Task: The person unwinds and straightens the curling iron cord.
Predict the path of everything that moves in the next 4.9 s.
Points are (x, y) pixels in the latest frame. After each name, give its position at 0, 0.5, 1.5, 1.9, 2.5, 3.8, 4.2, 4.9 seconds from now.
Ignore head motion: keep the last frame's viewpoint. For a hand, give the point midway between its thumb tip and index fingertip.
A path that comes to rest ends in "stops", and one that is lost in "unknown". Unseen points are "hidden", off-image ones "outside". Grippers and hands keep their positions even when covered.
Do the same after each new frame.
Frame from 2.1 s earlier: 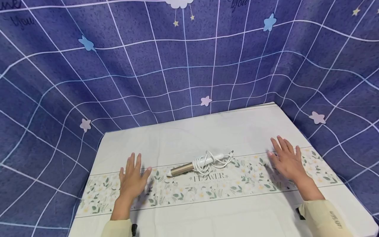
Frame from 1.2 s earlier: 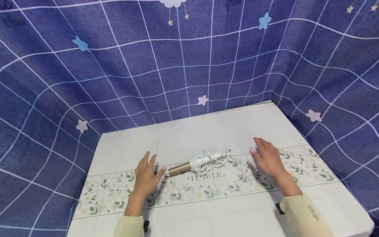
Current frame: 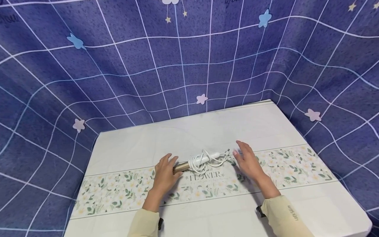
right hand: (232, 146) (227, 148) (224, 150) (224, 150) (224, 150) (217, 149) stops

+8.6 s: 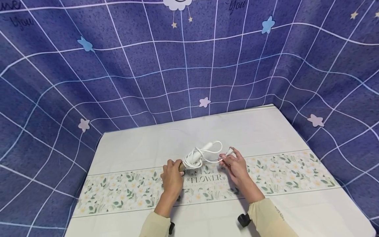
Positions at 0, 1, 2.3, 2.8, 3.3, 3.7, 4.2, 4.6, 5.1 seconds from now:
white and gold curling iron with cord: (189, 161) (190, 163) (180, 166) (180, 169) (175, 171) (166, 168) (162, 168) (160, 166) (158, 166)
left hand: (180, 167) (180, 169) (168, 171) (168, 173) (162, 174) (154, 173) (150, 173) (149, 172) (147, 171)
right hand: (223, 151) (227, 148) (250, 135) (251, 135) (256, 129) (268, 128) (268, 135) (268, 137) (265, 137)

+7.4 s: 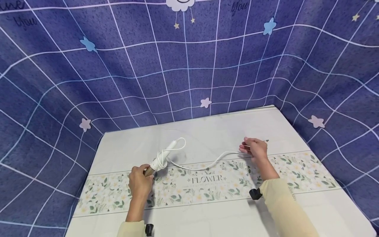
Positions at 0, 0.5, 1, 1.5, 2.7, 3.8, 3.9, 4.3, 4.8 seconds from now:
white and gold curling iron with cord: (157, 164) (158, 164) (158, 163) (159, 164) (160, 173) (150, 170) (151, 171) (154, 178) (147, 179)
left hand: (146, 171) (147, 170) (147, 169) (149, 170) (147, 178) (139, 176) (140, 177) (140, 182) (134, 184)
right hand: (241, 139) (225, 148) (214, 158) (212, 159) (236, 133) (245, 131) (245, 130) (251, 127) (263, 125)

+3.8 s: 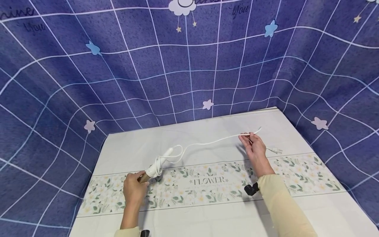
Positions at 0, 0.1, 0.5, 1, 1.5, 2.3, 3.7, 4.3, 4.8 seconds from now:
white and gold curling iron with cord: (153, 171) (153, 172) (156, 179) (150, 180) (140, 177) (140, 176) (139, 173) (142, 173) (142, 172)
left hand: (142, 177) (142, 178) (142, 183) (137, 185) (128, 185) (127, 184) (127, 182) (129, 181) (131, 180)
right hand: (247, 133) (247, 132) (253, 128) (265, 127) (268, 127) (259, 130) (246, 139) (236, 143) (218, 144)

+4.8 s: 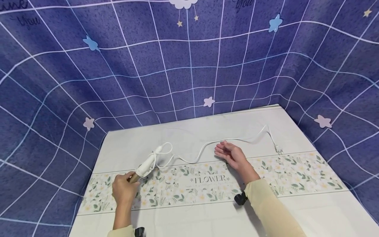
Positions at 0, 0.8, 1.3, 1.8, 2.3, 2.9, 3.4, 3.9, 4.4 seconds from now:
white and gold curling iron with cord: (143, 170) (144, 169) (144, 169) (147, 169) (152, 176) (142, 178) (131, 172) (142, 176) (147, 184)
left hand: (131, 178) (133, 177) (134, 176) (136, 177) (139, 181) (130, 185) (120, 184) (131, 183) (134, 190)
right hand: (220, 142) (207, 147) (200, 150) (197, 149) (209, 132) (223, 125) (227, 129) (225, 130) (229, 126)

